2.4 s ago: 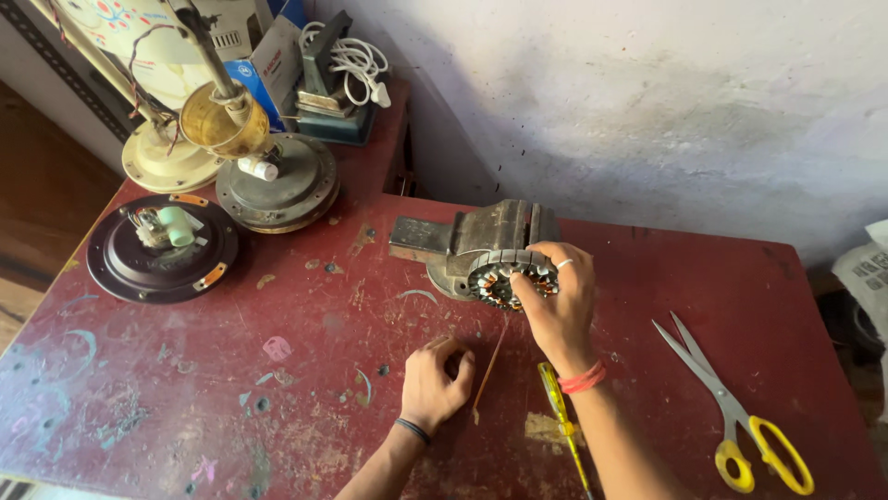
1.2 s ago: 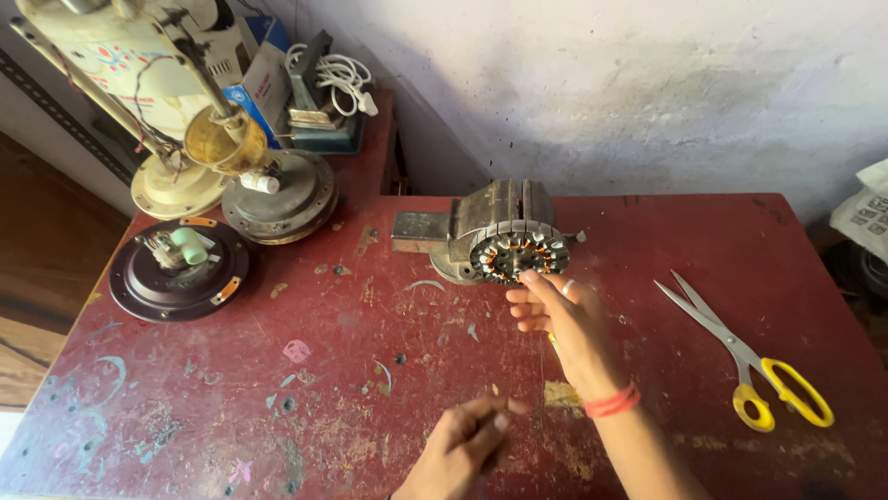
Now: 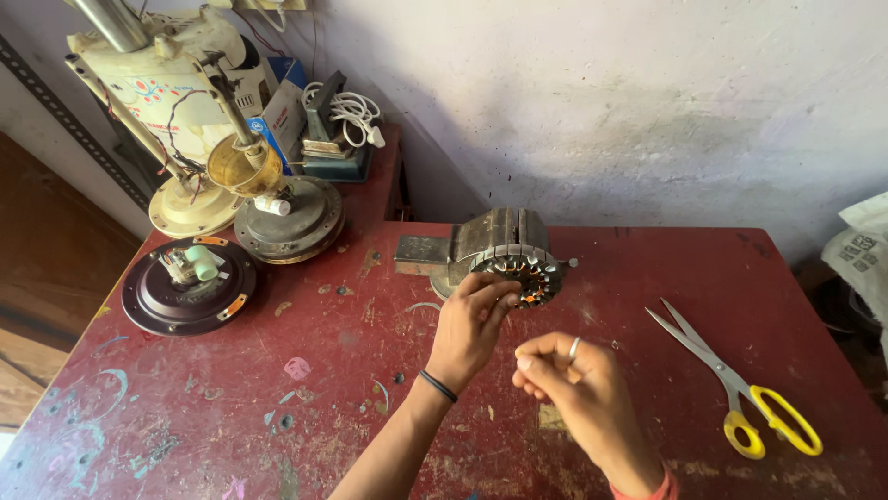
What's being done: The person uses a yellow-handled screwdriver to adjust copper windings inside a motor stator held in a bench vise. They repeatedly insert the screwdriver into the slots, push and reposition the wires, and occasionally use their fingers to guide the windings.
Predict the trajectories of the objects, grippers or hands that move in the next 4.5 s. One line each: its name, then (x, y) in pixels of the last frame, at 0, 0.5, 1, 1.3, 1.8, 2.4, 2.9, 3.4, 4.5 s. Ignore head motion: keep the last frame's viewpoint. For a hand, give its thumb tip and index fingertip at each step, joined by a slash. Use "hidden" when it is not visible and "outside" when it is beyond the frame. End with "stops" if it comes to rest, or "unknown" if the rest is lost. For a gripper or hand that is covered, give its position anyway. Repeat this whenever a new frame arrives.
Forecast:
thin copper wire strand: hidden (497, 300) (503, 364) (495, 383) (496, 351) (505, 325) (507, 356) (511, 369) (504, 390)
left hand: (516, 297)/(518, 283) (501, 267)/(506, 276) (501, 273)/(512, 286) (498, 277)/(512, 292) (499, 283)/(512, 298) (498, 323)/(510, 340) (505, 358)/(516, 373) (508, 376)/(521, 379) (485, 492)/(496, 485)
right hand: (526, 359)/(519, 360) (513, 233)/(514, 231) (513, 231)/(514, 233) (509, 234)/(512, 239) (510, 234)/(515, 239) (512, 233)/(514, 238) (516, 230)/(519, 240) (518, 230)/(521, 242) (511, 268)/(521, 240)

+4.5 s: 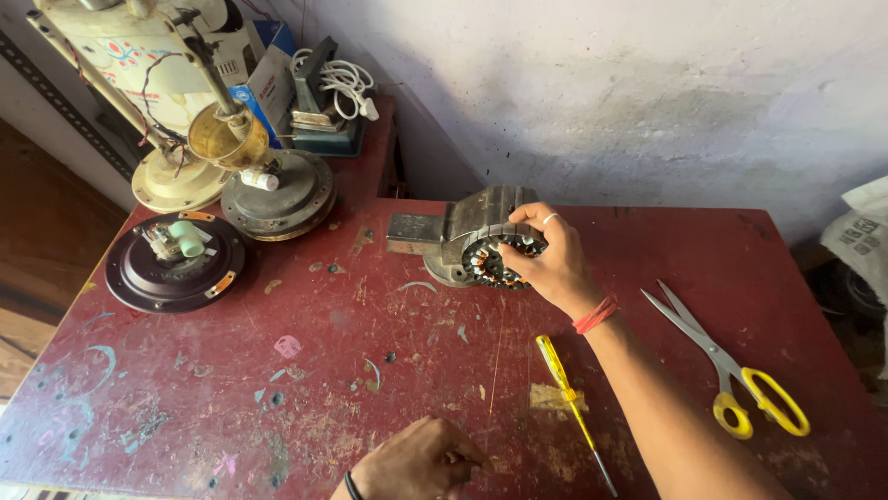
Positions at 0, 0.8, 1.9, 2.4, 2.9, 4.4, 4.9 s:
thin copper wire strand: (495, 372) (489, 290) (494, 246) (486, 350) (483, 382) (510, 305) (490, 351)
left hand: (474, 474)/(485, 466) (484, 272)/(500, 241) (491, 246)/(500, 258) (482, 235)/(490, 250) (488, 243)/(494, 259) (506, 305)/(518, 306) (476, 366)/(493, 352)
right hand: (504, 249)/(514, 220) (495, 292)/(491, 292) (504, 219)/(508, 216) (505, 209)/(506, 216) (497, 217)/(501, 219) (498, 257)/(504, 215) (515, 255)/(523, 220)

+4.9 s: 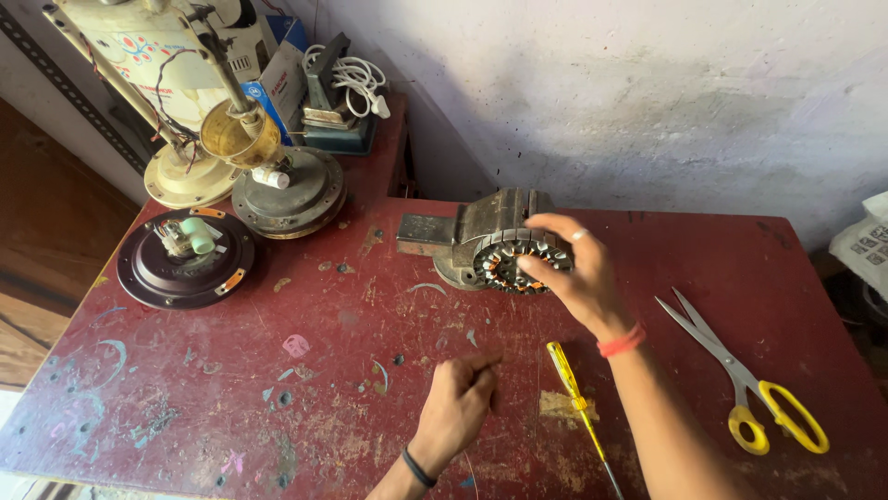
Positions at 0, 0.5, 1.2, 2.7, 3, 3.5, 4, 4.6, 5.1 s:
yellow-handled screwdriver: (580, 406) (578, 402) (632, 394) (544, 263) (529, 305) (545, 332) (525, 328) (525, 334) (533, 337)
left hand: (485, 373)/(503, 359) (446, 434)/(461, 399) (506, 264)/(516, 224) (504, 282)/(524, 243) (505, 282)/(524, 244) (511, 281)/(523, 247) (513, 277)/(523, 248) (510, 277)/(520, 245) (512, 282)/(528, 244)
right hand: (530, 262)/(538, 226) (578, 447)/(594, 418) (624, 436)/(627, 425) (543, 271)/(554, 252) (528, 289)/(534, 282) (539, 312)/(550, 310) (528, 301)/(526, 296) (527, 304)/(525, 304) (527, 311)/(530, 312)

